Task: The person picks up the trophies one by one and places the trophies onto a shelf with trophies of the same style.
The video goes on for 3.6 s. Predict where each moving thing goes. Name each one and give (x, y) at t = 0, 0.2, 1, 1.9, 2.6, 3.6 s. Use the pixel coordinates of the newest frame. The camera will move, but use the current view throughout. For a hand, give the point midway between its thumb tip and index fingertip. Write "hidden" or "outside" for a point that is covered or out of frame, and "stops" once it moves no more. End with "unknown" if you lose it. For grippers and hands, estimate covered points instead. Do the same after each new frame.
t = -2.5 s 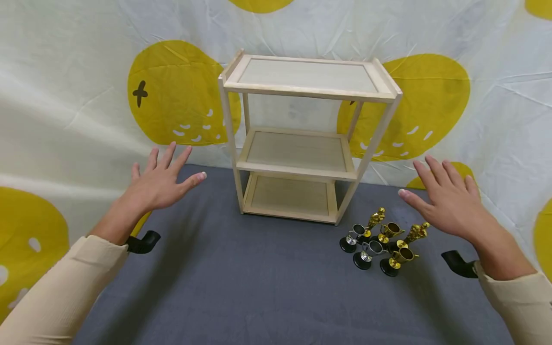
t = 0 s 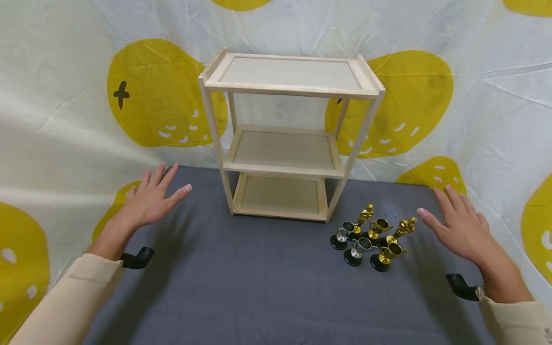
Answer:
left hand: (187, 176) (188, 178) (199, 178) unknown
right hand: (435, 199) (432, 203) (430, 209) (438, 210) (430, 225) (419, 241)

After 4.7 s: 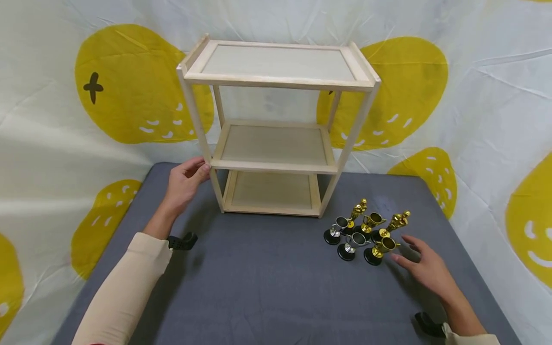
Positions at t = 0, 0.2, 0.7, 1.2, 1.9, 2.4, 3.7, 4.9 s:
right hand: (403, 246) (403, 247) (399, 246) (394, 246) (388, 244) (389, 244) (398, 243) (404, 238)

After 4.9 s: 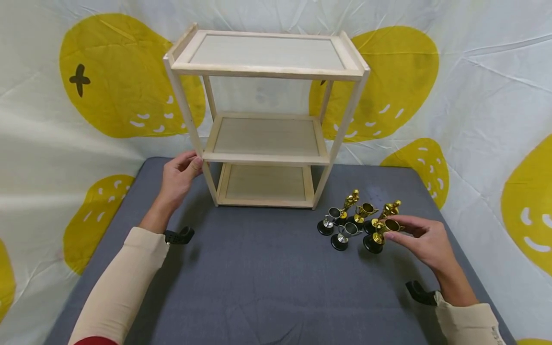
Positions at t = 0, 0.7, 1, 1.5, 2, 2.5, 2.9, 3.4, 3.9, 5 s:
small gold cup trophy with black base: (381, 235) (384, 232) (383, 230) (378, 226) (372, 222) (365, 219) (359, 218) (352, 215) (345, 212) (326, 205)
right hand: (395, 228) (398, 225) (397, 223) (392, 220) (385, 216) (377, 213) (370, 212) (362, 210) (355, 206) (333, 200)

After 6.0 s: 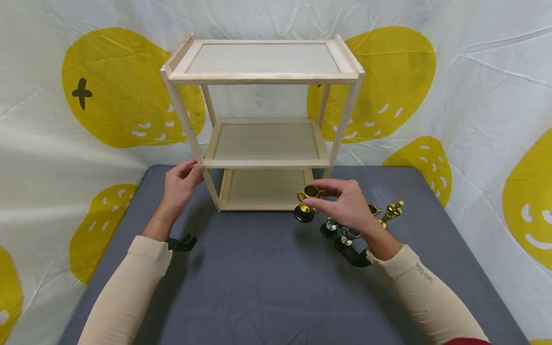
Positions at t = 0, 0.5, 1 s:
small gold cup trophy with black base: (307, 203) (296, 201) (288, 200)
right hand: (312, 196) (301, 194) (291, 194)

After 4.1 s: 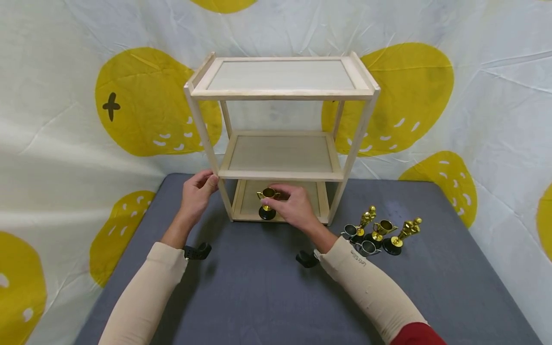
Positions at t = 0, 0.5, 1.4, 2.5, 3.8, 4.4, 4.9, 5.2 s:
small gold cup trophy with black base: (267, 203) (264, 202) (260, 199) (256, 197) (251, 197) stops
right hand: (269, 197) (265, 195) (261, 190) (257, 187) (253, 187) stops

